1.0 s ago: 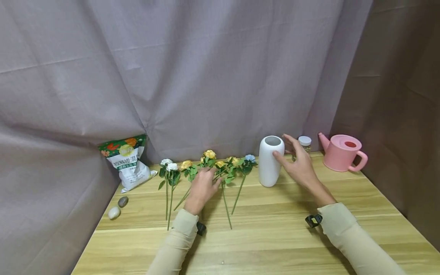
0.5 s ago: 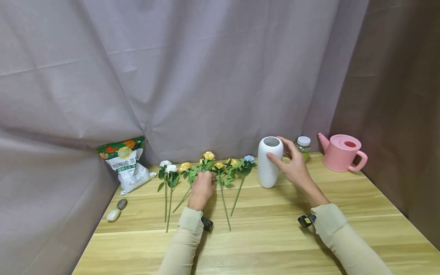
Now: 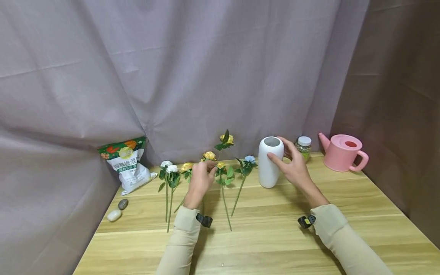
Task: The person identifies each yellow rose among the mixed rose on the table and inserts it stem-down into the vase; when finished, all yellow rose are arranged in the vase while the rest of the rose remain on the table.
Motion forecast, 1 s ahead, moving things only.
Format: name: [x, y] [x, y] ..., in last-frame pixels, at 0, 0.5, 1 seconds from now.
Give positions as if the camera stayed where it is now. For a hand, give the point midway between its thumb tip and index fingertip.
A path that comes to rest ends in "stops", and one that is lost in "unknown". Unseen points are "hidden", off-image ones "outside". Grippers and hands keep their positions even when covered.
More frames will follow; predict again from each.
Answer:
yellow rose: [217, 154] [228, 135] [240, 97]
left hand: [225, 164] [236, 146] [252, 115]

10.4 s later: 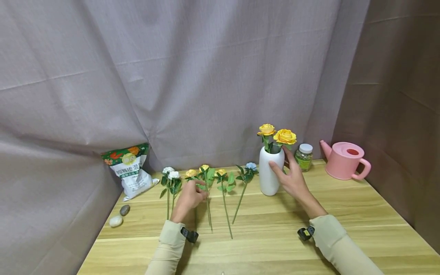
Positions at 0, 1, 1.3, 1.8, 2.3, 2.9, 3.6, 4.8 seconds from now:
yellow rose: [207, 189] [235, 115] [244, 105] [269, 117] [274, 132] [279, 139] [283, 141] [285, 142]
left hand: [215, 187] [249, 134] [264, 122] [282, 134] [281, 143] [284, 144] [285, 144] [240, 164]

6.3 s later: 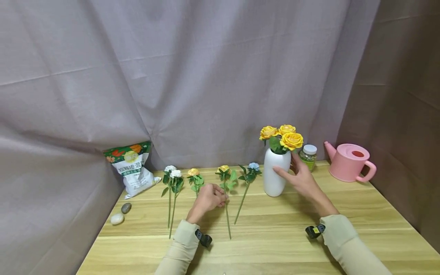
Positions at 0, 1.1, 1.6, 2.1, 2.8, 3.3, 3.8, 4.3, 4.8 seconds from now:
yellow rose: [226, 193] [231, 104] [256, 110] [286, 129] [282, 136] [276, 138] [280, 140] [276, 141] [284, 143]
left hand: [233, 195] [256, 118] [272, 124] [284, 147] [284, 147] [282, 145] [282, 144] [278, 148] [274, 154]

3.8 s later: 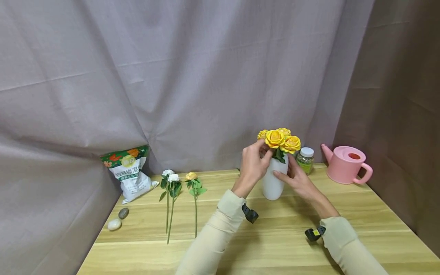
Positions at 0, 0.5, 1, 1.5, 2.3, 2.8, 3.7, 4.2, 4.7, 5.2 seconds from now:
yellow rose: [195, 196] [195, 196] [195, 196] [195, 196] [199, 197] [208, 165] [242, 120] [261, 132] [272, 136] [267, 147]
left hand: [280, 147] [276, 151] [272, 157] [203, 187] [209, 199] [221, 168] [264, 128] [276, 139] [282, 147] [283, 155]

